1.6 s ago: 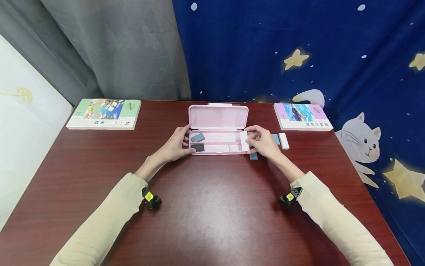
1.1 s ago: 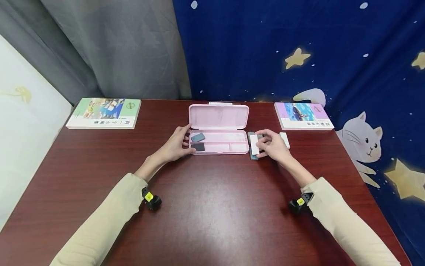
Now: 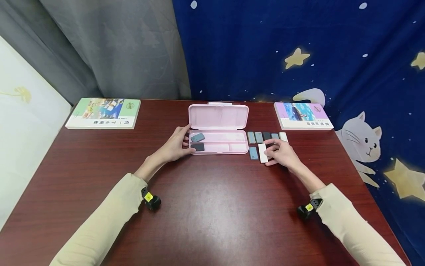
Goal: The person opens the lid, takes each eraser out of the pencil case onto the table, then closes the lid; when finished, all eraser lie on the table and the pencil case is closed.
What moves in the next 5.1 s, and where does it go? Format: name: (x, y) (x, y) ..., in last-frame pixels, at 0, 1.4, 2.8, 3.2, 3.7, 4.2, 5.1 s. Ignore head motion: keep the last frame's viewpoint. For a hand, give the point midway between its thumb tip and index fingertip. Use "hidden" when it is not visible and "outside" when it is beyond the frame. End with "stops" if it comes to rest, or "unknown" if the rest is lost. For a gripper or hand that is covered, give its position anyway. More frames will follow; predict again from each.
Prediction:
right hand: (261, 148) (261, 149) (238, 140) (222, 137) (200, 144) (196, 146) (195, 146)

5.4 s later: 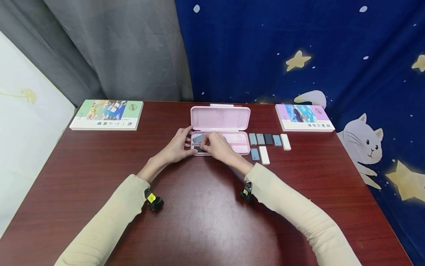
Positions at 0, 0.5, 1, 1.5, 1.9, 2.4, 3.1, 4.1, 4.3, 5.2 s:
black eraser: (200, 149) (203, 148) (207, 146) (210, 145) (212, 144) (220, 142) (236, 144) (263, 150) (271, 151) (274, 155)
right hand: (197, 147) (200, 145) (204, 140) (207, 140) (209, 140) (217, 139) (233, 139) (261, 145) (268, 147) (272, 150)

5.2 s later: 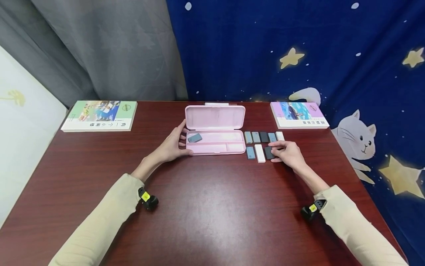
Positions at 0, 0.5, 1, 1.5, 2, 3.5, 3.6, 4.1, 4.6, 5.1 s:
right hand: (267, 148) (268, 148) (268, 149) (269, 149) (263, 144) (188, 136) (188, 137) (188, 138) (189, 133) (195, 131)

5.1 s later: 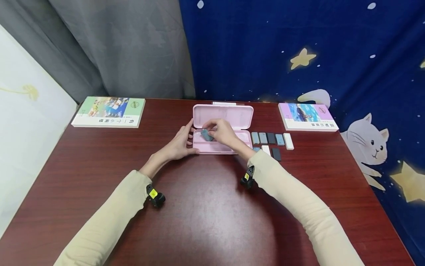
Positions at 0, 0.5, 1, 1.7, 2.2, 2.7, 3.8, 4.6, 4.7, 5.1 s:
blue eraser: (207, 135) (211, 134) (216, 133) (228, 134) (243, 135) (256, 138) (287, 154) stops
right hand: (202, 130) (207, 129) (212, 129) (225, 129) (239, 130) (253, 134) (285, 150) stops

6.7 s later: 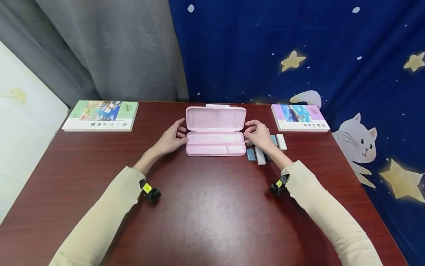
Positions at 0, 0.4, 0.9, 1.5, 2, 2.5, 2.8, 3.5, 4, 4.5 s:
left hand: (183, 129) (184, 130) (184, 130) (184, 133) (185, 132) (187, 137) (188, 137) (197, 140) (203, 145) unknown
right hand: (242, 129) (240, 128) (240, 129) (243, 127) (237, 133) (231, 139) (227, 143) (216, 144) (214, 144) unknown

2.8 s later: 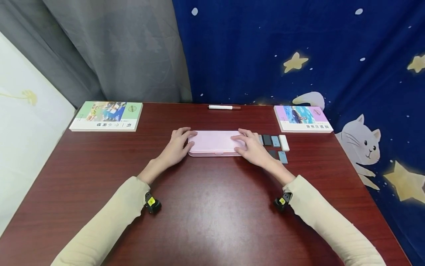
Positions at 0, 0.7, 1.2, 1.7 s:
left hand: (191, 138) (200, 140) (206, 145) unknown
right hand: (229, 144) (218, 145) (217, 145) unknown

